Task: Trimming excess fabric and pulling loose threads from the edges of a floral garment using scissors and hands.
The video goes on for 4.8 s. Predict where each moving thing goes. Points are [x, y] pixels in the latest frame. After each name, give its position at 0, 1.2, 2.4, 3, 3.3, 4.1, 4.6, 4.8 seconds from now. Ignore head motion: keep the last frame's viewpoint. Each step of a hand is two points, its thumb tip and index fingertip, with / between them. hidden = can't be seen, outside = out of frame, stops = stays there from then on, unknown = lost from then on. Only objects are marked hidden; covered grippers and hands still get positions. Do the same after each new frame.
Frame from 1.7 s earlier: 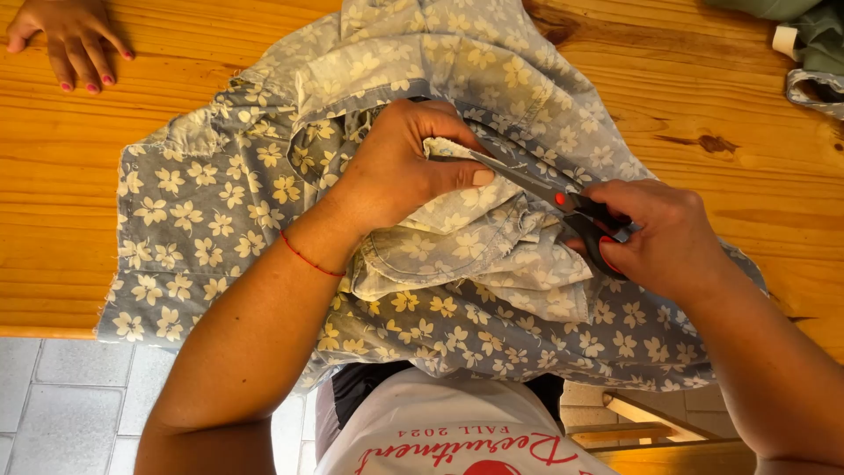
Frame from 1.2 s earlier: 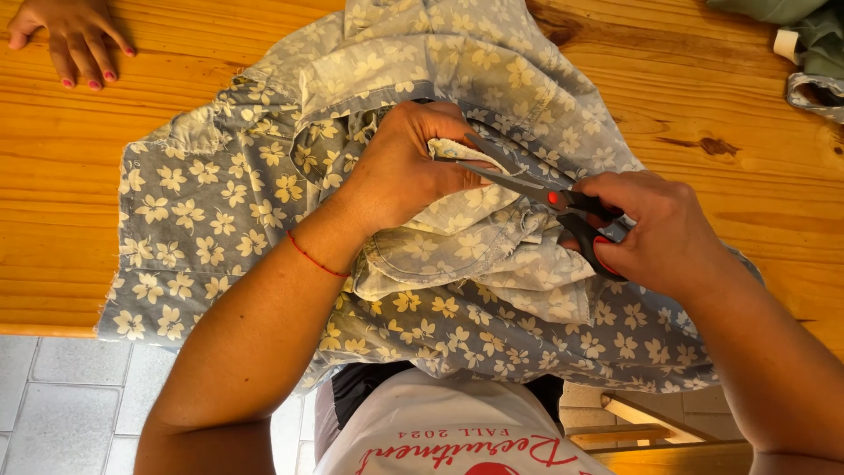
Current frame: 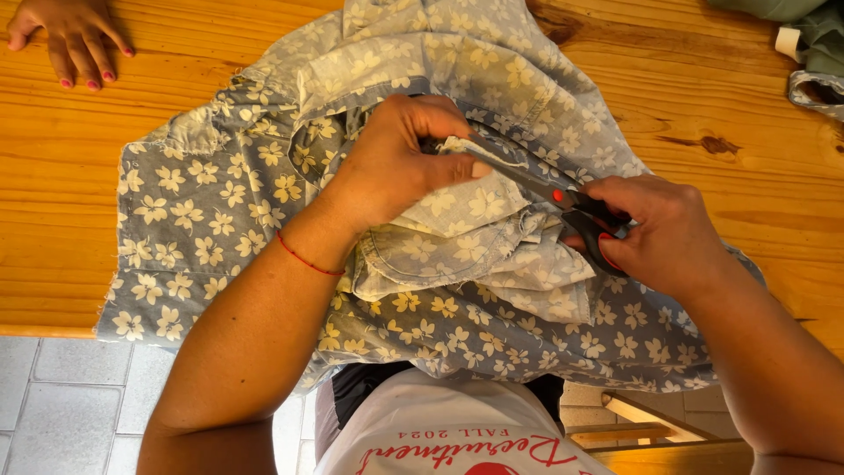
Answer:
black and red scissors: [562, 198] [562, 199] [542, 191] [538, 193] [545, 173] [540, 173] [528, 175] [571, 155]
left hand: [493, 168]/[487, 157] [479, 160]/[481, 151] [473, 171]/[473, 163] [480, 156]/[460, 154] [466, 140]/[466, 135] [460, 143]/[458, 130] [467, 149]/[459, 148] [466, 142]/[460, 142]
right hand: [567, 240]/[580, 208] [568, 238]/[580, 209] [565, 227]/[564, 199] [550, 235]/[554, 212] [552, 235]/[542, 197] [547, 229]/[553, 184] [567, 207]/[548, 202] [560, 192]/[562, 188]

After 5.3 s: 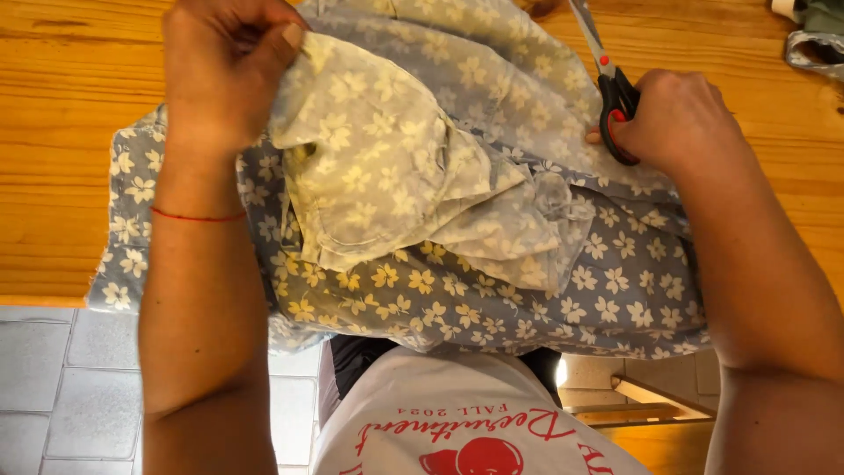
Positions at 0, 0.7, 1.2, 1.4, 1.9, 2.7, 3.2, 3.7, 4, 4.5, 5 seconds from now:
gray-blue floral garment: [409, 191] [465, 201] [429, 208] [429, 201] [437, 219] [449, 221] [449, 221] [445, 230] [447, 230] [441, 222] [446, 221]
black and red scissors: [607, 70] [594, 104] stops
thin frayed fabric scrap: hidden [548, 185] [611, 158] [642, 147] [639, 160] stops
left hand: [295, 15]/[289, 33] [267, 28]/outside [320, 63]/[320, 78] [332, 86]/[325, 102] [303, 113]/outside [454, 175]/[460, 175] [474, 199]/[469, 205] [473, 211]/[489, 205] [475, 212]/[471, 232] [464, 224]/[460, 243] [469, 235]/[467, 237]
right hand: [598, 127]/[652, 122] [592, 198]/[534, 167] [603, 156]/[598, 164] [673, 156]/[663, 88] [500, 141]/[499, 141] [518, 150]/[519, 99] [489, 202]/[489, 184] [507, 196]/[500, 193] [499, 202]/[498, 201] [531, 219]/[530, 220] [524, 211]/[514, 212]

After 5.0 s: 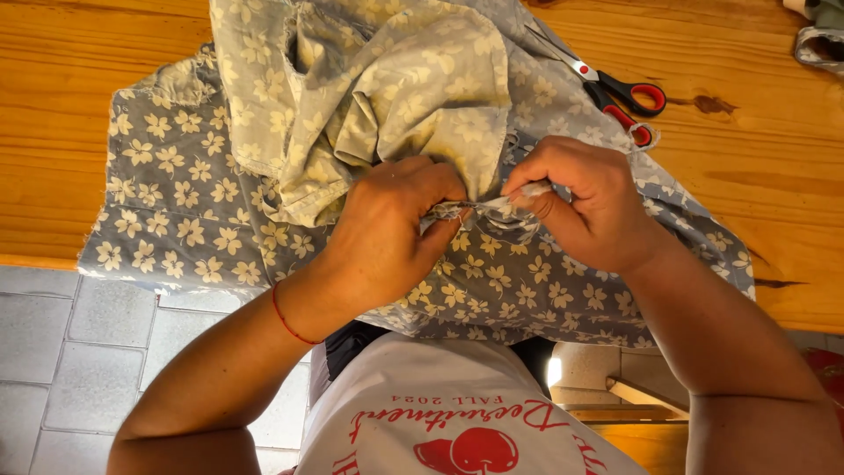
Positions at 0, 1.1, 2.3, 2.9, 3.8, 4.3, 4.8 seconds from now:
gray-blue floral garment: [429, 191] [416, 189] [390, 183] [388, 184] [392, 182] [396, 179] [404, 192]
left hand: [457, 211]/[453, 212] [340, 177]/[351, 164] [163, 181]/[80, 40] [316, 98]/[332, 98] [400, 103]/[381, 99] [415, 117]/[397, 116] [387, 162]/[354, 134]
right hand: [515, 187]/[505, 188] [514, 230]/[527, 153] [542, 110]/[556, 39] [444, 73]/[445, 93] [452, 76]/[447, 65] [429, 93]/[426, 100] [415, 123]/[415, 120]

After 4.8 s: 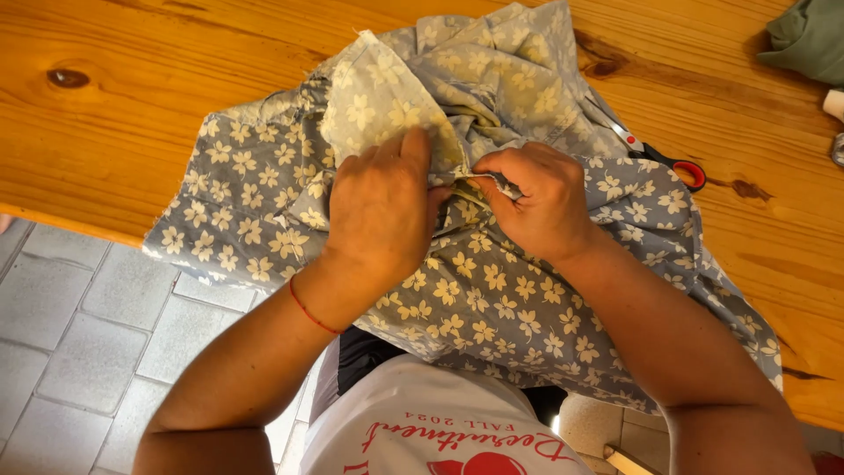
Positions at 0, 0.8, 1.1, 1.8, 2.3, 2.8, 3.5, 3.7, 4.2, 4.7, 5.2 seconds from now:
gray-blue floral garment: [458, 227] [463, 243] [476, 232] [509, 207] [493, 192] [493, 191] [497, 200] stops
black and red scissors: [641, 146] [641, 146] [641, 146] [641, 146] [668, 148] [660, 154] [642, 167] stops
left hand: [441, 197]/[419, 168] [456, 198]/[457, 198] [460, 178]/[466, 186] [500, 164]/[492, 176] [492, 159]/[491, 164] stops
right hand: [475, 166]/[477, 163] [470, 185]/[473, 187] [483, 169]/[481, 174] [503, 130]/[501, 128] [619, 124]/[622, 106] [705, 55]/[672, 34] [510, 152]/[533, 164] [538, 152]/[530, 160] [535, 154]/[525, 154] [523, 157]/[527, 171] [534, 155]/[521, 158]

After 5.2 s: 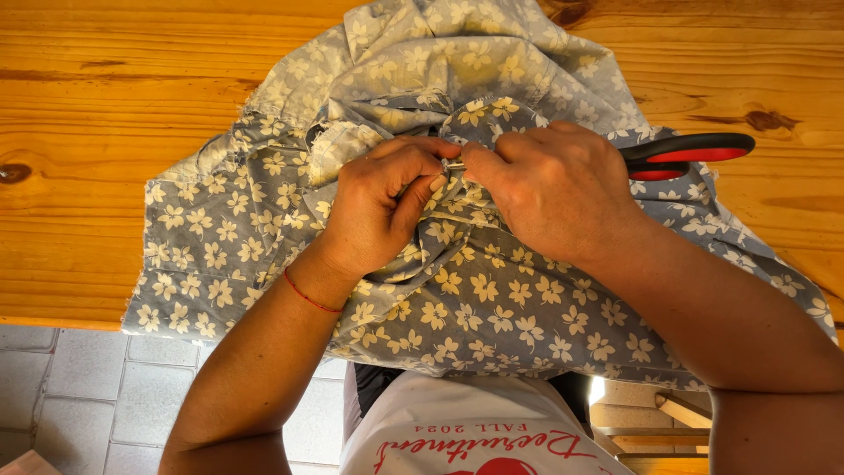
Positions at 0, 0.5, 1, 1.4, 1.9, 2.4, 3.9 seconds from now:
gray-blue floral garment: [451, 231] [452, 231] [452, 231] [452, 228] [454, 225] [506, 221] [461, 211]
black and red scissors: [609, 158] [611, 155] [597, 147] [566, 160] [532, 157] [624, 188] [558, 126]
left hand: [440, 172]/[442, 181] [442, 175]/[443, 184] [441, 175]/[447, 180] [415, 185]/[444, 184] [466, 186]/[432, 168] [543, 173]/[545, 178] [483, 138]/[483, 132]
right hand: [494, 154]/[481, 160] [507, 161]/[478, 156] [487, 147]/[488, 139] [463, 174]/[475, 174] [475, 165]/[472, 163] [587, 161]/[584, 168] [498, 127]/[499, 128]

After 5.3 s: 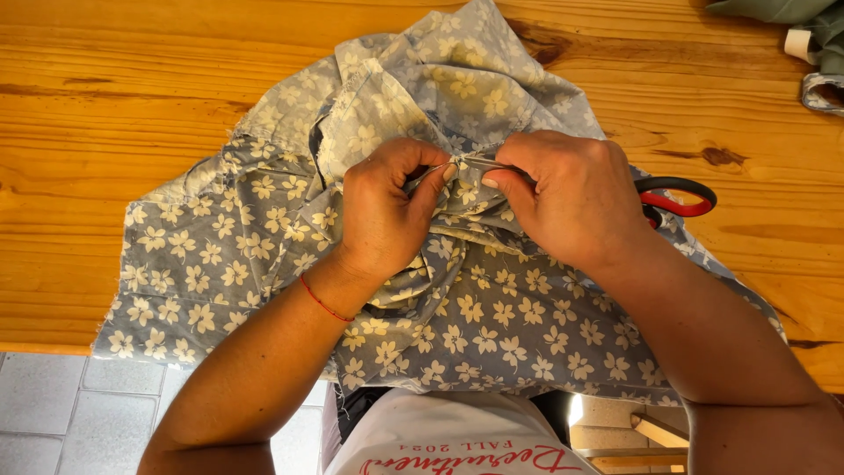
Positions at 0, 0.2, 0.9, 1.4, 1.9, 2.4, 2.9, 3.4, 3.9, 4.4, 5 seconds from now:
gray-blue floral garment: [438, 235] [438, 235] [441, 234] [443, 234] [457, 230] [454, 233] [452, 232] [446, 233] stops
black and red scissors: [587, 185] [587, 188] [589, 189] [595, 190] [550, 169] [578, 169] [547, 165] [610, 210] [615, 190] [610, 195] [617, 187]
left hand: [446, 164]/[444, 167] [447, 165]/[445, 166] [446, 165]/[445, 170] [447, 166]/[446, 171] [459, 171]/[463, 168] [458, 171]/[460, 175] [456, 163]/[460, 163] [455, 166]/[452, 166] [450, 166]/[455, 162] [452, 169]/[457, 177] [447, 175]/[449, 184]
right hand: [489, 168]/[513, 183] [486, 172]/[511, 188] [485, 173]/[510, 184] [488, 175]/[510, 186] [477, 167]/[477, 152] [491, 154]/[490, 161] [488, 152]/[488, 158] [535, 185]/[494, 121] [491, 170]/[510, 184] [488, 174]/[507, 183] [516, 168]/[490, 162]

